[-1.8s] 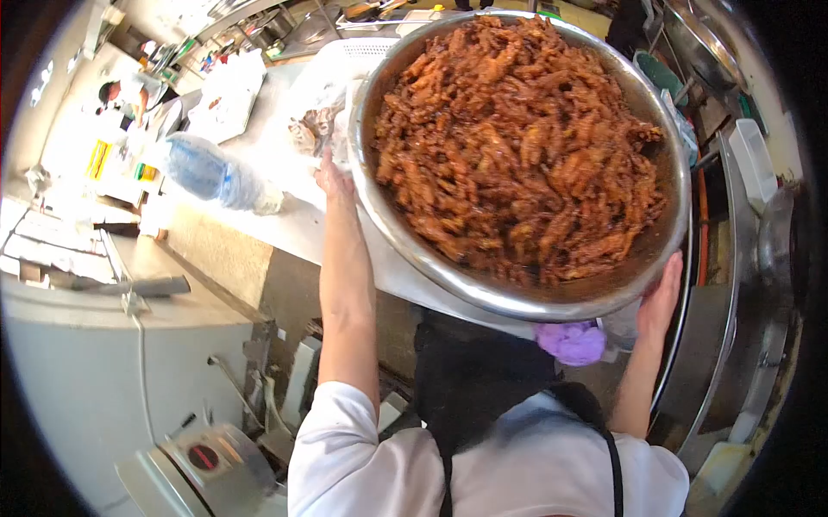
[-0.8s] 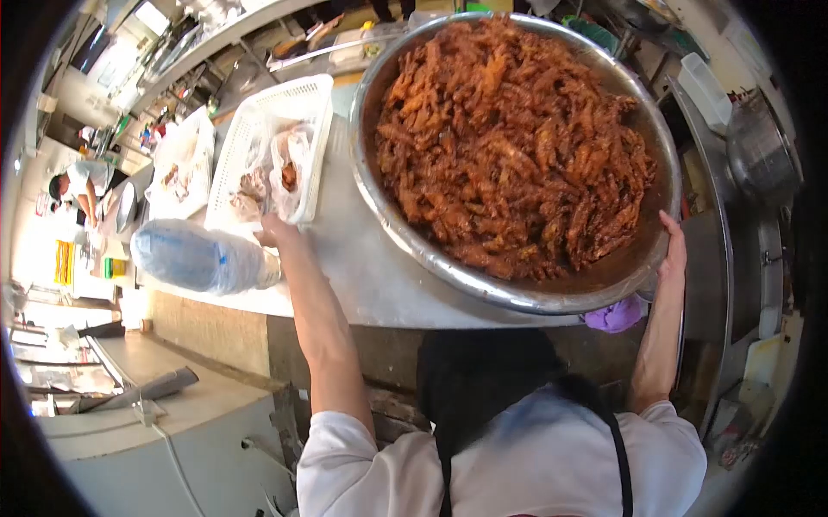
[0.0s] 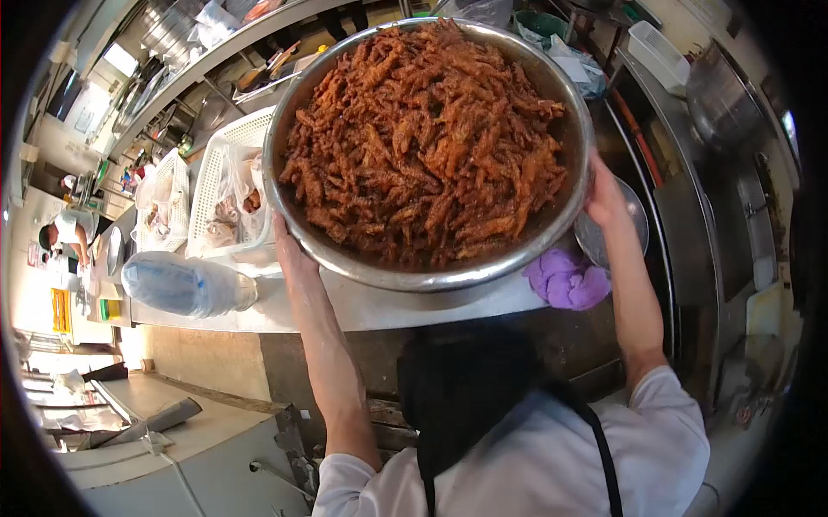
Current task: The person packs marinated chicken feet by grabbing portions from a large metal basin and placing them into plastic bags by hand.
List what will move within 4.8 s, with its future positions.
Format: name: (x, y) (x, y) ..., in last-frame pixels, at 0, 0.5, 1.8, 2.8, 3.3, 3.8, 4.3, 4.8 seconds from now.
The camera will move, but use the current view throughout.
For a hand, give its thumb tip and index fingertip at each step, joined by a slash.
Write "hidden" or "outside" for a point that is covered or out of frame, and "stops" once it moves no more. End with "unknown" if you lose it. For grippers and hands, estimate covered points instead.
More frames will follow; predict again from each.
clear plastic bag: hidden hidden (313, 314) (300, 285) (294, 269) (265, 280) (245, 169) (245, 169)
handful of chicken feet: hidden hidden (492, 150) (486, 138) (341, 263) (263, 303) (238, 191) hidden
left hand: (275, 212)/(292, 196) (268, 221)/(269, 212) (267, 267)/(277, 264) (277, 293)/(277, 293) (256, 291)/(251, 281) (210, 267)/(210, 255) (103, 271)/(100, 257) (48, 305)/(42, 304)
right hand: (590, 151)/(572, 154) (583, 201)/(601, 200) (492, 162)/(489, 139) (478, 150)/(468, 120) (290, 255)/(294, 259) (245, 261)/(251, 261) (492, 169)/(493, 148) (498, 154)/(503, 142)

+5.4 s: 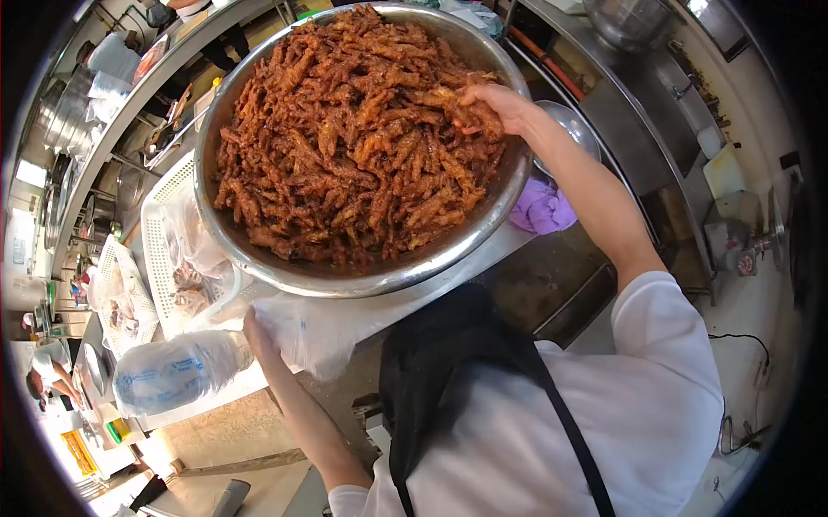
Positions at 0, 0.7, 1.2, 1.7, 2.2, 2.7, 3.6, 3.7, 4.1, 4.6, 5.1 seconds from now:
clear plastic bag: (308, 332) (295, 324) (295, 329) (286, 333) (299, 335) (285, 328) (269, 334) (262, 351) (169, 316) (180, 237) (180, 237)
handful of chicken feet: (475, 114) (451, 129) (443, 136) (441, 131) (380, 129) (388, 121) (264, 351) (258, 358) (201, 318) hidden hidden
left hand: (250, 305)/(258, 303) (288, 339)/(283, 337) (264, 333)/(263, 325) (261, 337)/(263, 330) (264, 341)/(268, 334) (256, 345)/(262, 347) (242, 373)/(249, 366) (224, 385)/(219, 373) (101, 348)/(90, 331) (107, 391)/(97, 400) (114, 375)/(100, 371)
right hand: (460, 106)/(453, 105) (455, 132)/(455, 124) (427, 113)/(420, 114) (423, 98)/(423, 101) (379, 131)/(373, 107) (387, 146)/(384, 115) (241, 344)/(245, 349) (234, 348)/(235, 352) (346, 181)/(343, 171) (412, 173)/(432, 166) (441, 113)/(436, 120)

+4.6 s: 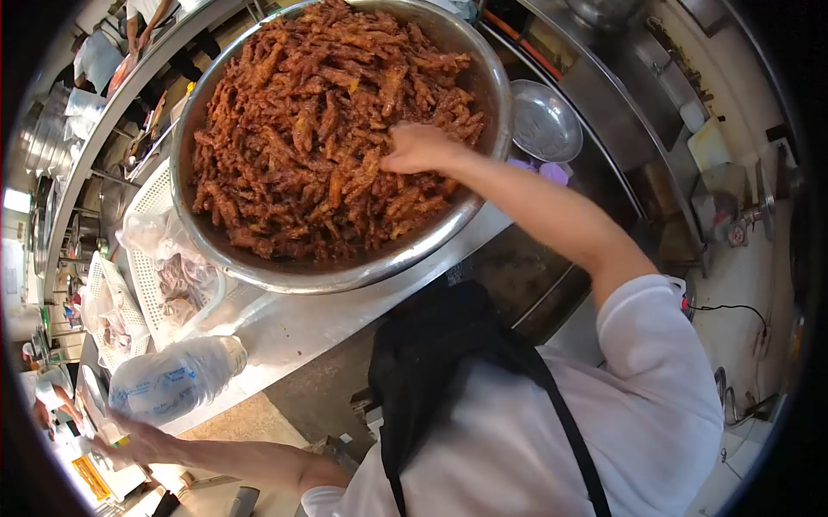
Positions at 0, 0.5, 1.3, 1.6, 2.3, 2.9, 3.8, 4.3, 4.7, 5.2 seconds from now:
clear plastic bag: hidden hidden hidden hidden hidden (107, 458) (296, 320) (284, 336) (200, 318) (176, 242)
handful of chicken feet: hidden (428, 129) (368, 160) (366, 193) (379, 161) (386, 144) (365, 205) (274, 345) (235, 355) hidden
left hand: (104, 411)/(96, 421) (109, 393)/(97, 391) (125, 417)/(108, 401) (104, 406)/(112, 417) (116, 439)/(97, 419) unknown
right hand: (388, 161)/(409, 151) (414, 97)/(410, 104) (373, 169)/(355, 146) (380, 204)/(348, 190) (359, 156)/(356, 135) (378, 114)/(358, 128) (345, 175)/(333, 189) (259, 331)/(260, 347) (276, 248)/(270, 242) (414, 124)/(415, 111)

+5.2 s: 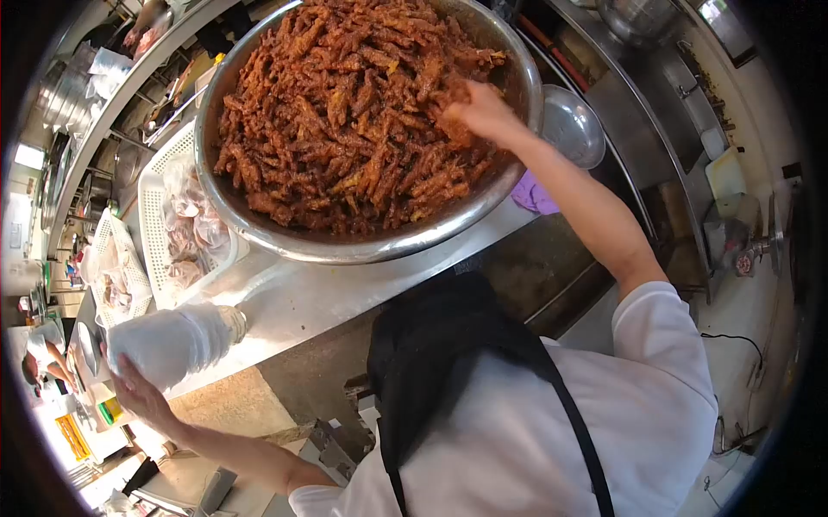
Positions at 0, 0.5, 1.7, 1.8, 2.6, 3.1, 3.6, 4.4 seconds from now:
clear plastic bag: hidden (124, 399) (303, 280) (307, 276) (264, 301) (206, 278) (183, 214) (183, 214)
handful of chicken feet: (453, 114) (462, 103) (440, 170) (428, 189) (257, 309) (245, 300) hidden hidden
left hand: (119, 365)/(109, 359) (86, 395)/(91, 391) (257, 274)/(236, 269) (298, 278)/(270, 271) (232, 328)/(233, 319) (125, 284)/(121, 273) (111, 373)/(106, 370) (134, 391)/(118, 388)
right hand: (448, 110)/(450, 98) (450, 100)/(446, 90) (460, 185)/(439, 172) (461, 196)/(436, 174) (238, 301)/(242, 306) (208, 237)/(205, 228) (443, 83)/(444, 70) (413, 70)/(407, 62)

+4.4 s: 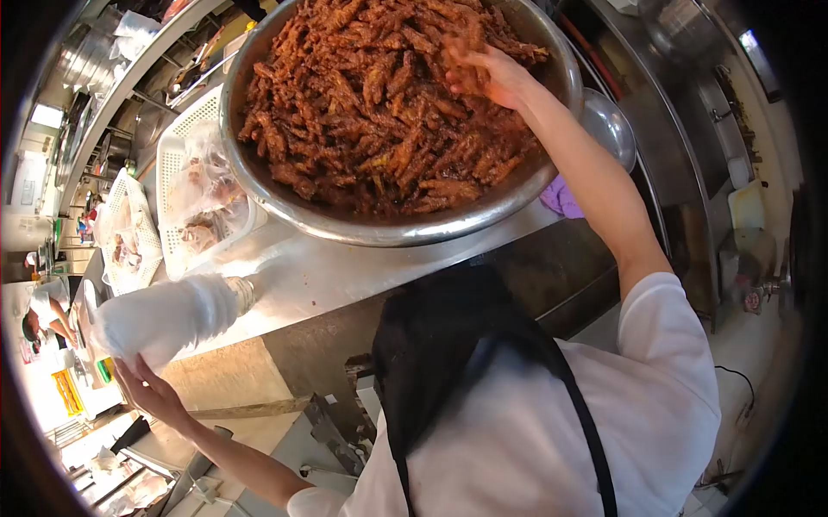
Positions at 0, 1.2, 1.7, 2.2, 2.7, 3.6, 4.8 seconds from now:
clear plastic bag: hidden (305, 261) (296, 258) (285, 268) (295, 265) (216, 218) (191, 159)
handful of chicken feet: (466, 67) (408, 104) (470, 103) (476, 173) (410, 181) (233, 277) hidden
left hand: (135, 356)/(119, 352) (281, 242)/(263, 241) (283, 268)/(281, 277) (269, 289)/(269, 296) (252, 294)/(260, 298) (120, 211)/(131, 218) (100, 332)/(101, 334)
right hand: (457, 56)/(451, 47) (425, 97)/(397, 78) (466, 79)/(454, 76) (497, 186)/(476, 165) (405, 177)/(394, 181) (266, 158)/(267, 154) (462, 122)/(461, 114)

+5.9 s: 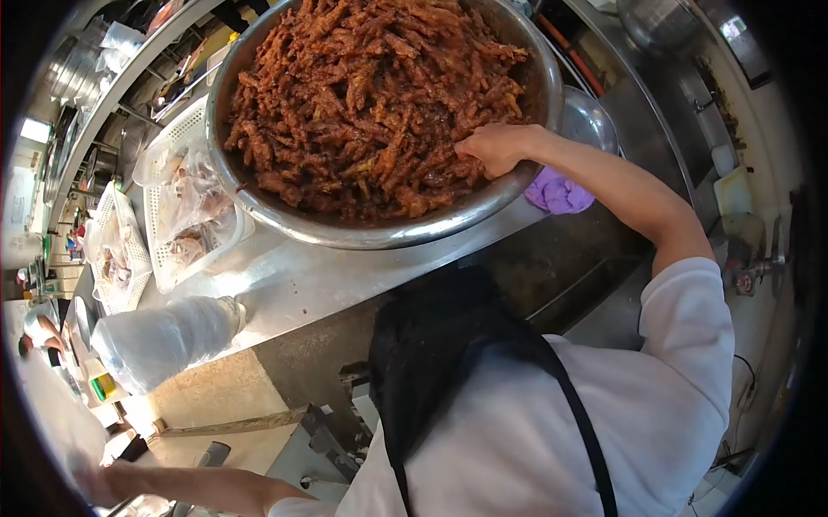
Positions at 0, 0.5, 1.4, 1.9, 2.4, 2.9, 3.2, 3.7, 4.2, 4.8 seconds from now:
clear plastic bag: (58, 414) (307, 295) (287, 284) (295, 288) (263, 288) (129, 204) (178, 159) stops
clear plastic bag: hidden hidden hidden hidden hidden hidden hidden (126, 363) (187, 392) (291, 264)
handful of chicken feet: (463, 162) (442, 119) (428, 183) (430, 180) (242, 304) (150, 220) hidden hidden hidden hidden
handful of chicken feet: hidden hidden hidden hidden hidden hidden hidden hidden (473, 132) (475, 149)
right hand: (492, 172)/(469, 158) (461, 63)/(408, 102) (453, 188)/(423, 170) (441, 185)/(438, 165) (219, 296)/(227, 306) (361, 104)/(358, 97) (508, 105)/(502, 93) (498, 94)/(493, 94) (498, 144)/(492, 139) (487, 161)/(475, 145)

